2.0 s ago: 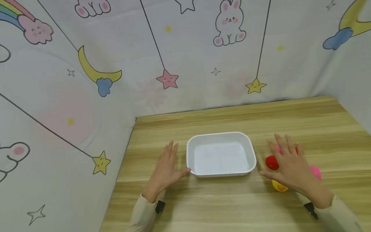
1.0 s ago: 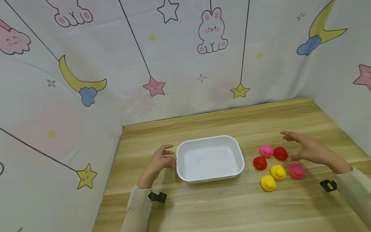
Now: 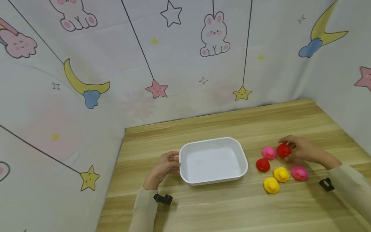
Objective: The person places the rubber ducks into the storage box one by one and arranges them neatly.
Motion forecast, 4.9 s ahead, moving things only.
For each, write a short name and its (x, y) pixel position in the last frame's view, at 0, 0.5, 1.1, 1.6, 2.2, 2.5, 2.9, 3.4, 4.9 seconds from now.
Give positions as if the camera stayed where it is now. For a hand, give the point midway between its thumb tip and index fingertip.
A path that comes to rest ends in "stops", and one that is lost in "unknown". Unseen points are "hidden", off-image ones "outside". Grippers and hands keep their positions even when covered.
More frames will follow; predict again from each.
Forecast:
red rubber duck: (283, 151) (272, 140) (252, 134) (232, 135) (206, 141) (197, 146) (191, 151) (192, 161) (193, 161)
right hand: (276, 151) (267, 141) (247, 135) (227, 135) (202, 142) (193, 146) (187, 151) (189, 162) (241, 135)

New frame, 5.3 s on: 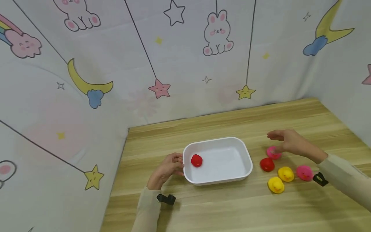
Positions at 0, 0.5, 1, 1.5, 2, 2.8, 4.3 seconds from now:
pink rubber duck: (274, 152) (274, 152) (273, 150) (269, 143) (254, 137) (220, 140) (203, 151)
right hand: (264, 143) (265, 152) (265, 151) (263, 143) (248, 138) (216, 140) (199, 150)

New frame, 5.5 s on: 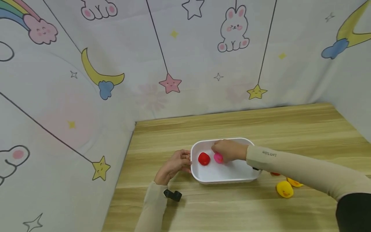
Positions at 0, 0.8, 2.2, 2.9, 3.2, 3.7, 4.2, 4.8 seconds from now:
pink rubber duck: (316, 175) (316, 175) (316, 175) (316, 176) (316, 170) (308, 153) (291, 143) (274, 136)
right hand: (216, 156) (229, 141) (305, 176) (304, 177) (304, 171) (300, 150) (283, 142) (266, 136)

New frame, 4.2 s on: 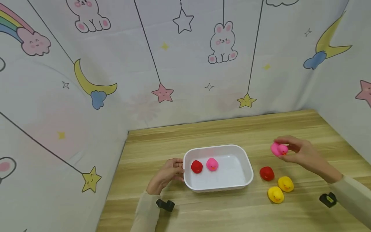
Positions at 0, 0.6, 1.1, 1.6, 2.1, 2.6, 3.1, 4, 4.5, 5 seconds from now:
pink rubber duck: (279, 150) (263, 143) (241, 148) (231, 155) (227, 160) stops
red rubber duck: (267, 173) (267, 173) (267, 173) (267, 173) (267, 173) (267, 173) (267, 173) (267, 173) (267, 172) (267, 163)
right hand: (272, 149) (256, 143) (235, 147) (224, 154) (222, 159) (222, 162) (229, 155) (263, 169) (260, 172) (260, 162)

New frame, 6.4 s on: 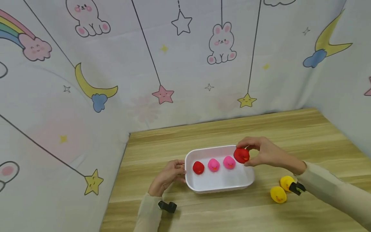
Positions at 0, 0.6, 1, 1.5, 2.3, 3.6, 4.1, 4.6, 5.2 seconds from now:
red rubber duck: (242, 155) (221, 159) (211, 162) (205, 167) (199, 172) (201, 179) stops
right hand: (235, 156) (214, 159) (205, 163) (200, 168) (195, 174) (199, 180) (202, 175) (209, 167) (237, 159)

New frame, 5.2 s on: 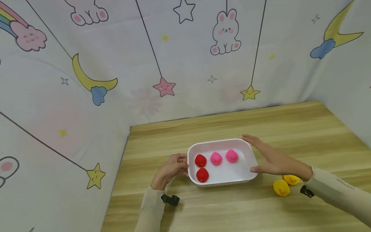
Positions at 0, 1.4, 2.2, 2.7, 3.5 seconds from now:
yellow rubber duck: (291, 179) (291, 174) (293, 159) (282, 151) (253, 141)
right hand: (241, 154) (281, 175) (286, 158) (275, 149) (248, 140)

